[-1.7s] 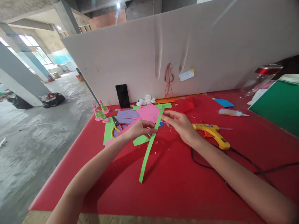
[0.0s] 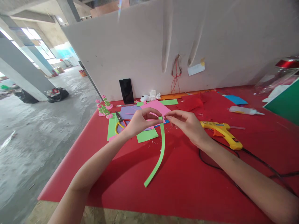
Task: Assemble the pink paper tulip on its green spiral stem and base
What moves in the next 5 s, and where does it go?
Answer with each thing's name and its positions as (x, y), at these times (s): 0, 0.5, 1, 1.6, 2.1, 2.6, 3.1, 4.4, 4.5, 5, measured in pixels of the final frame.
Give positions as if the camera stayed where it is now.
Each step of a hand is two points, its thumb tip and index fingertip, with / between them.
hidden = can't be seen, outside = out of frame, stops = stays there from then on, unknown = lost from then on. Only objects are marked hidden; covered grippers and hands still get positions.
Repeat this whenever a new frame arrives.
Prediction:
long narrow green paper strip: (162, 156) (156, 156) (157, 154) (164, 157) (164, 156) (161, 152) (151, 142) (138, 141) (137, 142) (132, 152)
left hand: (165, 122)/(160, 117) (166, 124)/(163, 112) (169, 123)/(166, 124) (168, 122)/(167, 121) (170, 122)/(168, 120) (165, 121)/(167, 121) (166, 119)/(168, 118) (172, 126)/(168, 126) (173, 124)/(170, 126) (169, 122)/(170, 123)
right hand: (166, 116)/(163, 118) (164, 119)/(162, 118) (166, 119)/(165, 119) (168, 118)/(164, 121) (167, 120)/(165, 118) (167, 120)/(167, 118) (169, 119)/(170, 117) (168, 123)/(165, 122) (170, 121)/(167, 122) (172, 120)/(170, 121)

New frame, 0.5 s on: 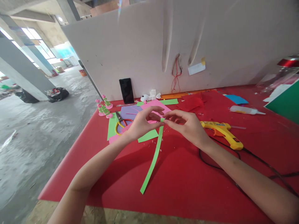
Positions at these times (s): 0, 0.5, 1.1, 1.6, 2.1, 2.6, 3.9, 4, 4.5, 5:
long narrow green paper strip: (156, 156) (154, 154) (157, 157) (158, 156) (155, 153) (145, 143) (133, 142) (133, 142) (128, 152) (138, 150)
left hand: (166, 123)/(163, 112) (169, 123)/(166, 124) (168, 122)/(167, 121) (170, 122)/(168, 120) (165, 121)/(167, 121) (166, 118)/(168, 118) (172, 125)/(168, 126) (173, 124)/(170, 126) (169, 122)/(170, 122) (169, 125)/(172, 124)
right hand: (164, 119)/(162, 118) (166, 118)/(165, 119) (168, 118)/(164, 121) (167, 120)/(165, 118) (167, 120)/(167, 118) (169, 119)/(170, 117) (168, 123)/(165, 122) (170, 121)/(167, 122) (172, 120)/(170, 121) (172, 122)/(173, 122)

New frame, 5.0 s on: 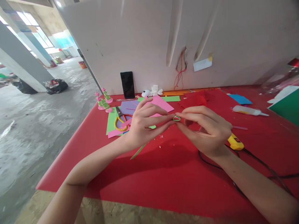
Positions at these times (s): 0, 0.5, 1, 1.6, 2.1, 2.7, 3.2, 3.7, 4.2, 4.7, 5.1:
long narrow green paper strip: (143, 147) (143, 145) (150, 141) (161, 150) (159, 151) (155, 148) (154, 148) (155, 148) (154, 149) (157, 147) (158, 150)
left hand: (172, 122)/(175, 120) (172, 119)/(172, 120) (175, 118)/(174, 115) (174, 120)/(174, 115) (174, 119)/(175, 114) (171, 116)/(171, 119) (170, 117)/(170, 118) (172, 115)/(176, 122) (169, 118)/(172, 124) (167, 115)/(171, 121) (170, 119)/(173, 124)

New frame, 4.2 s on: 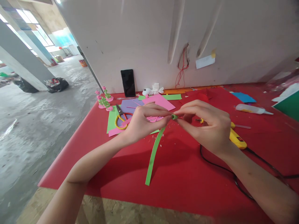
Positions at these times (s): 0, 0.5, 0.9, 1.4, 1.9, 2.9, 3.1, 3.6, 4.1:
long narrow green paper strip: (155, 147) (158, 146) (159, 149) (158, 149) (151, 145) (174, 113) (172, 115) (149, 140) (156, 143)
left hand: (171, 117)/(173, 123) (169, 113)/(172, 120) (172, 117)/(175, 122) (174, 117)/(171, 121) (177, 118)/(173, 118) (175, 118)/(174, 115) (175, 119)/(174, 118) (173, 117)/(181, 113) (176, 118)/(180, 112)
right hand: (175, 115)/(175, 118) (178, 113)/(177, 114) (178, 116)/(179, 117) (178, 117)/(179, 119) (174, 117)/(172, 117) (179, 114)/(181, 117) (174, 116)/(177, 118) (175, 114)/(173, 111) (174, 113)/(173, 112)

